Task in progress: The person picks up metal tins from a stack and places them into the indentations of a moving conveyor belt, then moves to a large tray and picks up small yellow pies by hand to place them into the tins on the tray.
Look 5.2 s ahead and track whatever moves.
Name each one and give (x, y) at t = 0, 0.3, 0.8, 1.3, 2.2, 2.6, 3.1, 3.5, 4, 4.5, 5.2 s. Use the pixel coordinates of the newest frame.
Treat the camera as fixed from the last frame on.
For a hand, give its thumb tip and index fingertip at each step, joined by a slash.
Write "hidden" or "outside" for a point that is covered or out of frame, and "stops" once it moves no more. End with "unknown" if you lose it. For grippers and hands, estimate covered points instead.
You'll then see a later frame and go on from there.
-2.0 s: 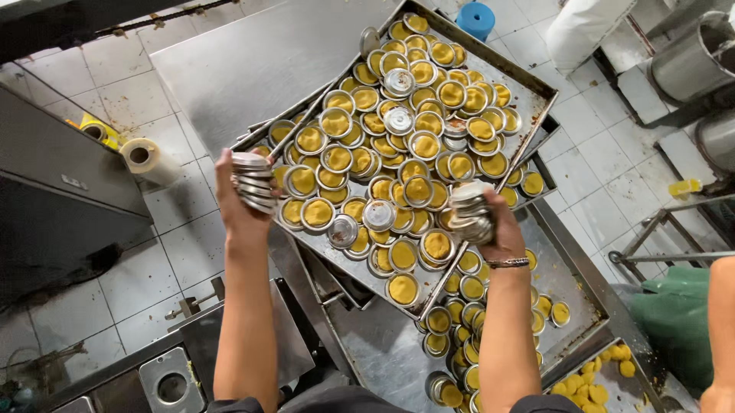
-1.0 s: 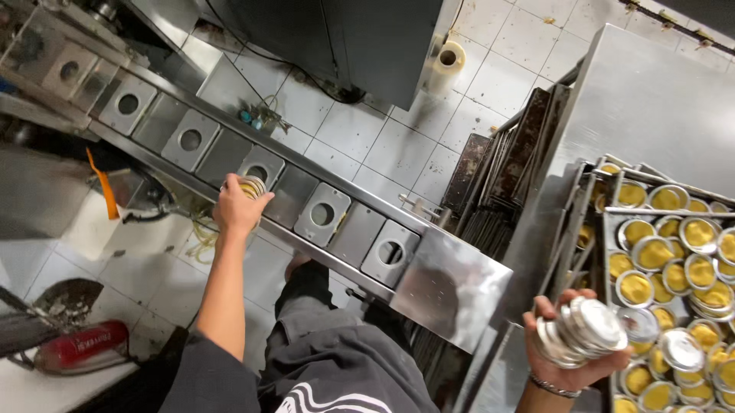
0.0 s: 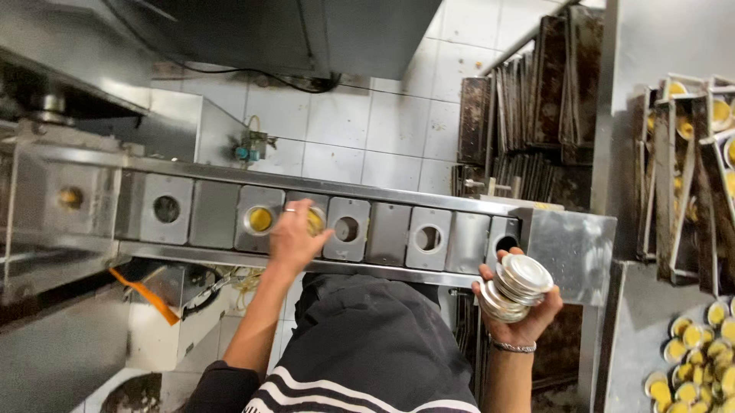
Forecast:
stack of metal pie tins: (311, 220) (330, 228) (293, 224) (342, 231) (363, 233) (325, 227) (292, 226) (264, 220) (320, 227) (272, 238) (313, 233)
stack of metal pie tins: (514, 287) (495, 296) (493, 296) (488, 304) (486, 299) (484, 295) (485, 293) (488, 296) (486, 294) (484, 292) (490, 295)
left hand: (334, 237)/(312, 209) (338, 250)/(326, 219) (310, 240)/(287, 211) (346, 258)/(345, 223) (372, 250)/(368, 221) (336, 243)/(317, 219) (302, 238)/(285, 219) (276, 230)/(255, 214) (337, 233)/(324, 218) (285, 248)/(265, 231) (323, 250)/(313, 226)
right hand: (553, 293)/(514, 257) (529, 302)/(495, 268) (531, 303)/(496, 265) (525, 310)/(492, 273) (523, 305)/(490, 268) (522, 299)/(488, 265) (520, 294)/(485, 263) (526, 299)/(491, 265) (522, 296)/(486, 265) (520, 292)/(484, 263) (526, 297)/(492, 268)

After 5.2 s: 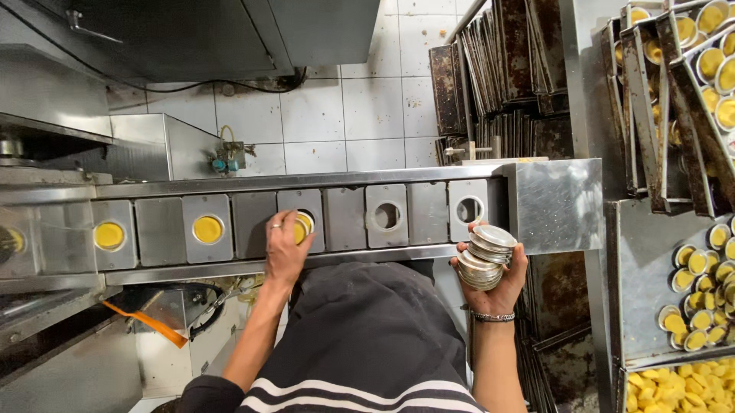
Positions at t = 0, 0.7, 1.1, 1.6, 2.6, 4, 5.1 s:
stack of metal pie tins: (485, 256) (472, 249) (421, 224) (363, 212) (370, 217) (439, 210) (447, 206)
left hand: (314, 243)/(298, 221) (324, 229)/(306, 208) (329, 227)/(311, 209) (320, 232)/(317, 218) (326, 237)/(331, 224) (320, 230)/(322, 224) (287, 230)/(283, 215)
right hand: (521, 250)/(483, 228) (505, 240)/(468, 223) (397, 241)/(413, 216) (351, 241)/(352, 208) (370, 243)/(367, 212) (420, 219)/(450, 201) (426, 207)/(454, 205)

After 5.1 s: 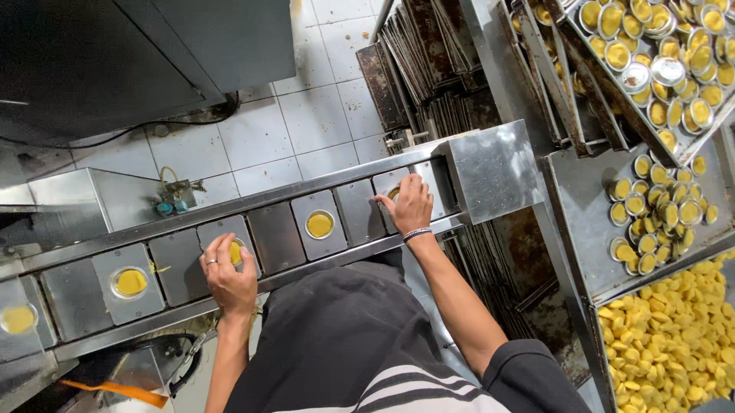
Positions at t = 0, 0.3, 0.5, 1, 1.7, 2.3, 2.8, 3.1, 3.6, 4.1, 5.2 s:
stack of metal pie tins: (397, 195) (377, 205) (365, 209) (380, 206) (371, 219) (406, 198) (420, 201) (432, 189) (394, 199) (378, 211) (370, 209)
left hand: (243, 255)/(235, 242) (239, 261)/(232, 248) (239, 257)/(234, 246) (232, 261)/(230, 251) (233, 261)/(231, 250) (233, 260)/(231, 250) (220, 265)/(220, 255) (215, 262)/(215, 253) (217, 265)/(216, 254) (216, 266)/(215, 256) (297, 257)/(284, 233)
right hand: (377, 201)/(403, 192) (368, 228)/(383, 201) (358, 227)/(371, 200) (366, 222)/(384, 200) (363, 240)/(370, 209) (389, 212)/(409, 190) (434, 183)/(421, 191) (408, 193)/(431, 184) (379, 214)/(399, 193) (363, 231)/(375, 199) (352, 227)/(368, 196)

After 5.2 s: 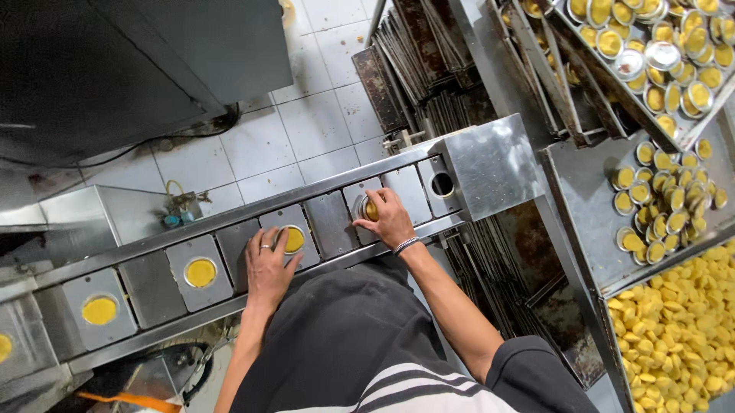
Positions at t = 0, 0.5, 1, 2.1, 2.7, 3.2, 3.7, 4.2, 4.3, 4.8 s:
stack of metal pie tins: (370, 209) (342, 222) (366, 218) (333, 245) (343, 216) (318, 226) hidden hidden hidden hidden
metal tin with yellow pie: hidden hidden (296, 231) (113, 296) (113, 296) (113, 296) hidden hidden hidden hidden
metal tin with yellow pie: hidden hidden hidden hidden (255, 248) (232, 259) (195, 269) hidden hidden hidden
left hand: (300, 260)/(286, 237) (345, 246)/(340, 220) (314, 244)/(298, 222) (334, 261)/(336, 236) (277, 262)/(254, 243) (251, 264)/(226, 255) (204, 268)/(188, 261) (371, 207)/(357, 193) (410, 202)/(402, 188) (521, 145)/(521, 126)
right hand: (353, 228)/(366, 197) (332, 239)/(338, 218) (357, 221)/(358, 216) (328, 237)/(337, 247) (349, 241)/(346, 206) (322, 247)/(315, 220) (363, 241)/(365, 223) (656, 74)/(670, 43) (648, 73)/(668, 42) (691, 40)/(712, 14)

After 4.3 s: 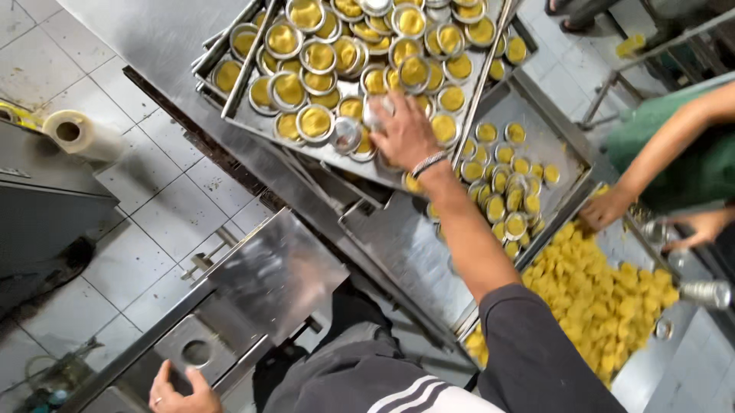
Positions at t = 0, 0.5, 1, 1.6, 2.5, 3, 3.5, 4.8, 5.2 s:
tall stack of metal pie tins: hidden (410, 72) (407, 72) (384, 83) (354, 94) (406, 17) outside outside outside
stack of metal pie tins: hidden hidden hidden (296, 120) (310, 124) (308, 98) (302, 64) (295, 6) (284, 30)
left hand: (186, 373)/(165, 367) (250, 287)/(237, 272) (349, 153)/(351, 124) (338, 154)/(308, 105) (334, 158)/(331, 118) (325, 127)/(317, 85) (329, 82)/(321, 61) (317, 29)/outside (305, 59)/(284, 23)
right hand: (370, 138)/(370, 103) (393, 91)/(409, 49) (410, 105)/(394, 63) (401, 113)/(372, 80) (351, 121)/(351, 85) (397, 46)/outside (410, 7)/outside (402, 18)/outside (397, 25)/outside

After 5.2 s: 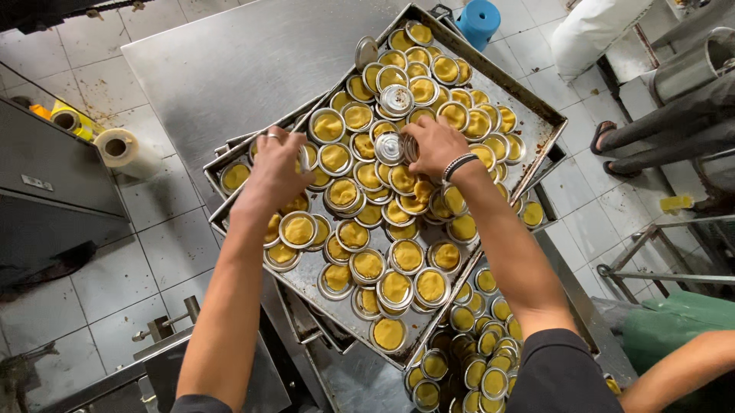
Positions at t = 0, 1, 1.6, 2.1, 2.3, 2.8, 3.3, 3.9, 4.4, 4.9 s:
tall stack of metal pie tins: (411, 148) (447, 181) (463, 212) (482, 257) (355, 357) outside outside outside outside outside
stack of metal pie tins: (301, 157) (309, 238) (303, 238) outside outside outside outside outside outside outside
left hand: (313, 185)/(303, 151) (312, 267)/(314, 232) (318, 269)/(300, 229) outside/(132, 373) outside outside outside outside outside outside
right hand: (413, 174)/(408, 138) (429, 208)/(441, 174) (457, 233)/(456, 196) (512, 248)/(471, 227) (380, 350)/(335, 310) outside outside outside outside outside

